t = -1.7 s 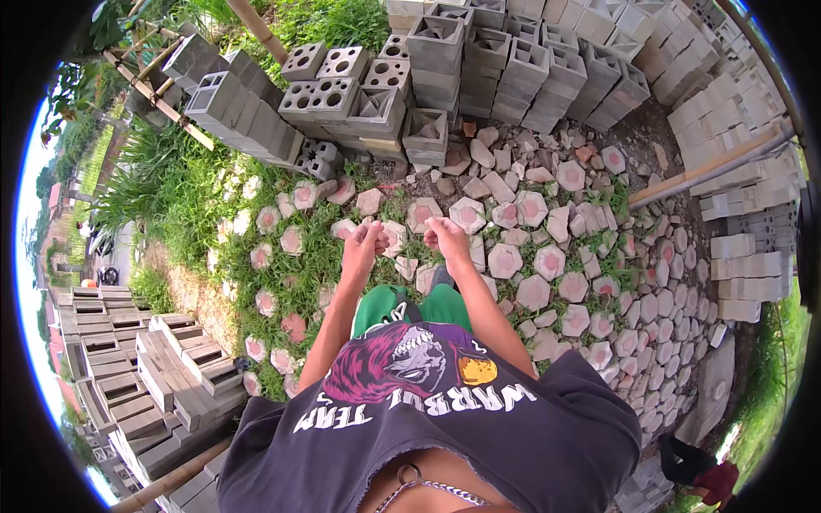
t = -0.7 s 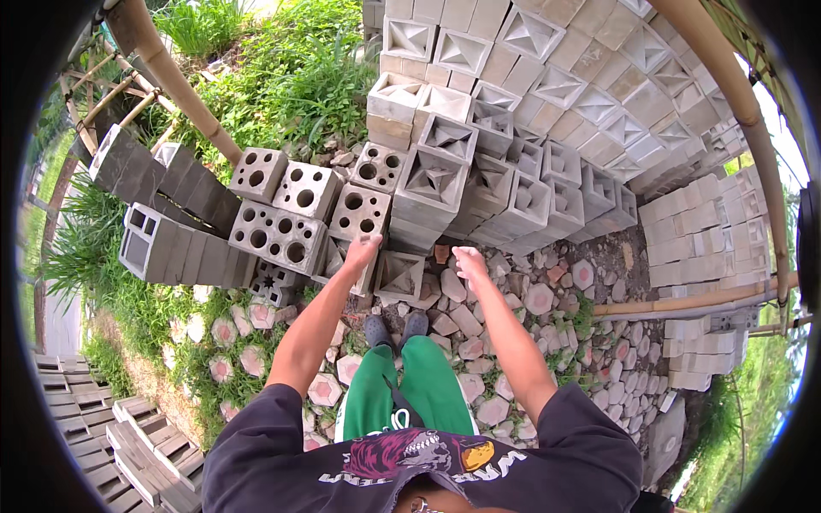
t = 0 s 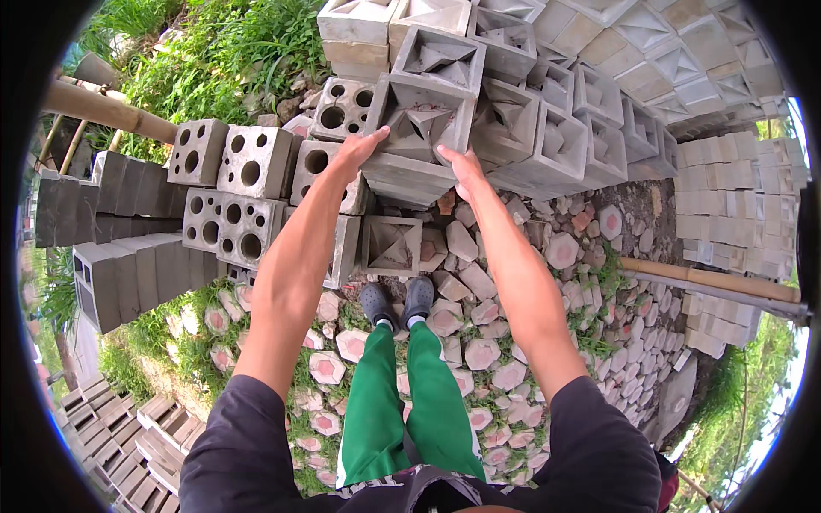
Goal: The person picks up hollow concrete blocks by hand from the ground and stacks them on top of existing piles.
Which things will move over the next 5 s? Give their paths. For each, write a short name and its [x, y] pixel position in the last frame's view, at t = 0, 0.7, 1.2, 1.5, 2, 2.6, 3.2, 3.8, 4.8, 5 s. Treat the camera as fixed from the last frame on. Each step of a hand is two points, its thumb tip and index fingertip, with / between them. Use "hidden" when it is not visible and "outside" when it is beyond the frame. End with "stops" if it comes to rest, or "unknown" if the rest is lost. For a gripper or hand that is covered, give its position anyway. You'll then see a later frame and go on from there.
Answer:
grey square concrete block with star pattern: [421, 123] [377, 381] [287, 477] outside outside outside outside outside outside outside
left hand: [387, 132]/[370, 145] [335, 379]/[356, 361] [291, 469]/[294, 441] outside/[295, 492] outside outside outside outside outside outside
right hand: [436, 150]/[449, 139] [416, 378]/[415, 347] [268, 417]/[280, 409] [242, 463]/[257, 459] [274, 510]/[283, 505] outside outside outside outside outside

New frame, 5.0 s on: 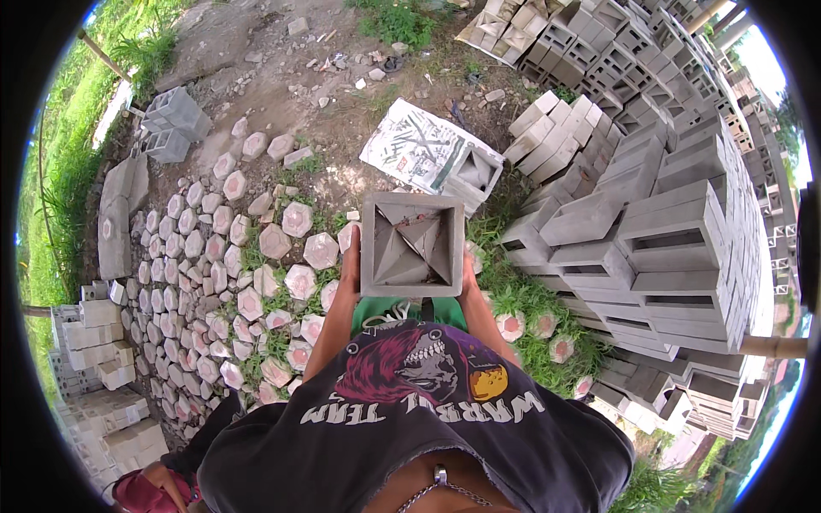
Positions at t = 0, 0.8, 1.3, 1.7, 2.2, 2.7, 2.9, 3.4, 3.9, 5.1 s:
grey square concrete block with star pattern: [412, 244] [386, 108] [417, 51] [457, 45] [486, 70] [487, 68] [483, 61] [470, 109] [475, 159] [475, 167]
left hand: [353, 228]/[380, 235] [340, 95]/[357, 105] [381, 36]/[395, 46] [450, 16]/[457, 31] [501, 40]/[500, 56] [505, 60]/[495, 74] [493, 60]/[481, 72] [479, 102]/[468, 112] [491, 146]/[485, 156] [489, 153]/[484, 159]
right hand: [463, 238]/[443, 236] [430, 107]/[415, 118] [455, 65]/[435, 82] [482, 65]/[469, 71] [491, 91]/[487, 94] [478, 85]/[479, 86] [465, 82]/[468, 82] [459, 122]/[452, 125] [472, 165]/[469, 167] [472, 173]/[460, 179]

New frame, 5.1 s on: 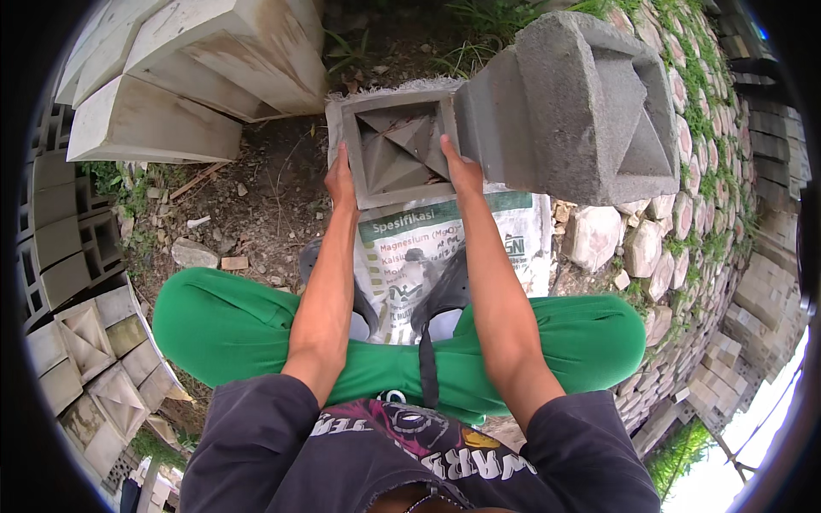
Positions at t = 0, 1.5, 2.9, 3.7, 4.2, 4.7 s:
grey square concrete block with star pattern: [400, 147] [411, 136] [411, 136] [434, 121] stops
left hand: [343, 145]/[356, 148] [372, 135]/[355, 122] [376, 140]/[347, 126] outside unknown
right hand: [442, 140]/[453, 159] [434, 168]/[437, 167] [437, 181]/[436, 184] [631, 456]/[569, 418] unknown

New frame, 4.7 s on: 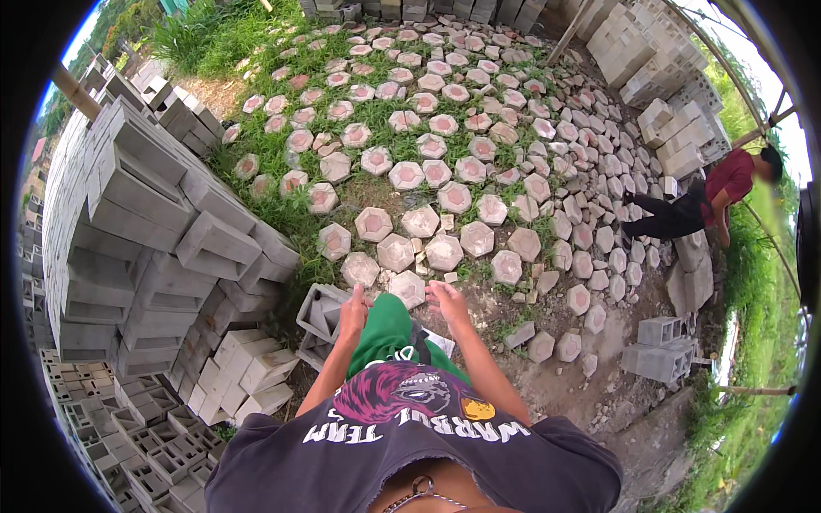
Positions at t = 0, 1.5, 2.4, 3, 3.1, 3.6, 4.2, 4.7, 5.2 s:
left hand: [357, 286]/[371, 308] [383, 24]/[389, 32] outside outside outside outside outside outside outside
right hand: [434, 285]/[430, 285] [435, 21]/[432, 28] outside outside outside outside outside outside outside

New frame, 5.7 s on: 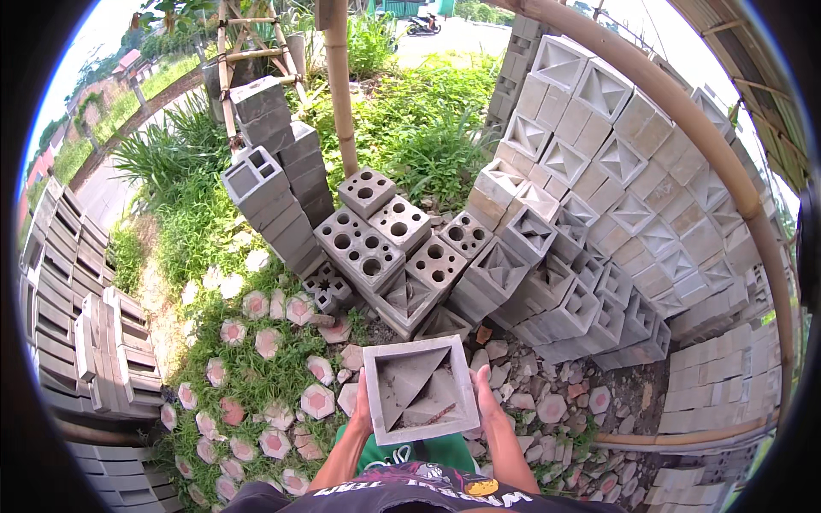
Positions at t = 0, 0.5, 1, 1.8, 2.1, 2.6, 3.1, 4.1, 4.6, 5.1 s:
light grey square concrete block with star pattern: [419, 389] [264, 475] outside outside hidden hidden hidden hidden hidden hidden
left hand: [362, 370]/[384, 366] [222, 475]/[241, 458] outside unknown
right hand: [475, 368]/[454, 370] [280, 420]/[272, 426] [190, 484]/[205, 492] [153, 510]/outside unknown

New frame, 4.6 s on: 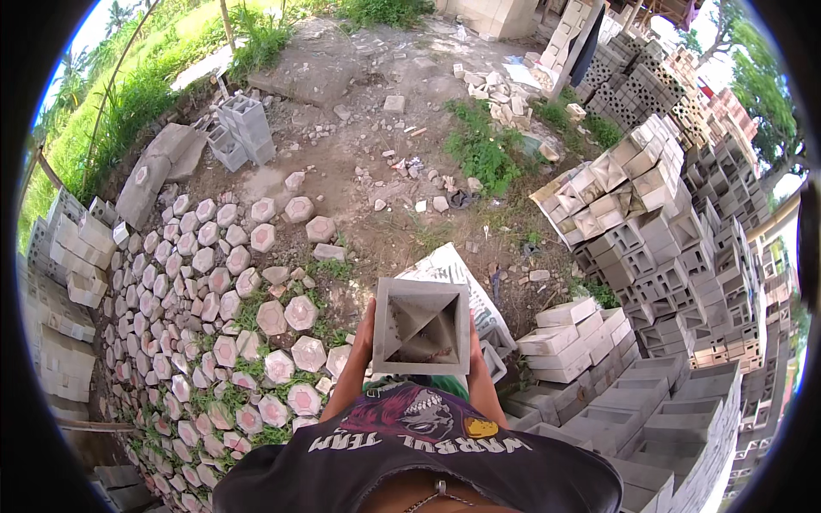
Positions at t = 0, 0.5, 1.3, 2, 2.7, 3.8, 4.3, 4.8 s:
light grey square concrete block with star pattern: [421, 326] [463, 278] [516, 256] [540, 282] [508, 312] [496, 342] stops
left hand: [370, 302]/[391, 314] [424, 237]/[436, 252] [526, 212]/[521, 234] [577, 269]/[557, 280] [536, 313]/[519, 311] [517, 341]/[505, 348] stops
right hand: [475, 313]/[450, 310] [512, 275]/[488, 274] [542, 288]/[530, 281] [529, 318]/[526, 310] [502, 314]/[493, 317] [488, 348]/[482, 358] [486, 341]/[469, 341] [483, 338]/[477, 338]

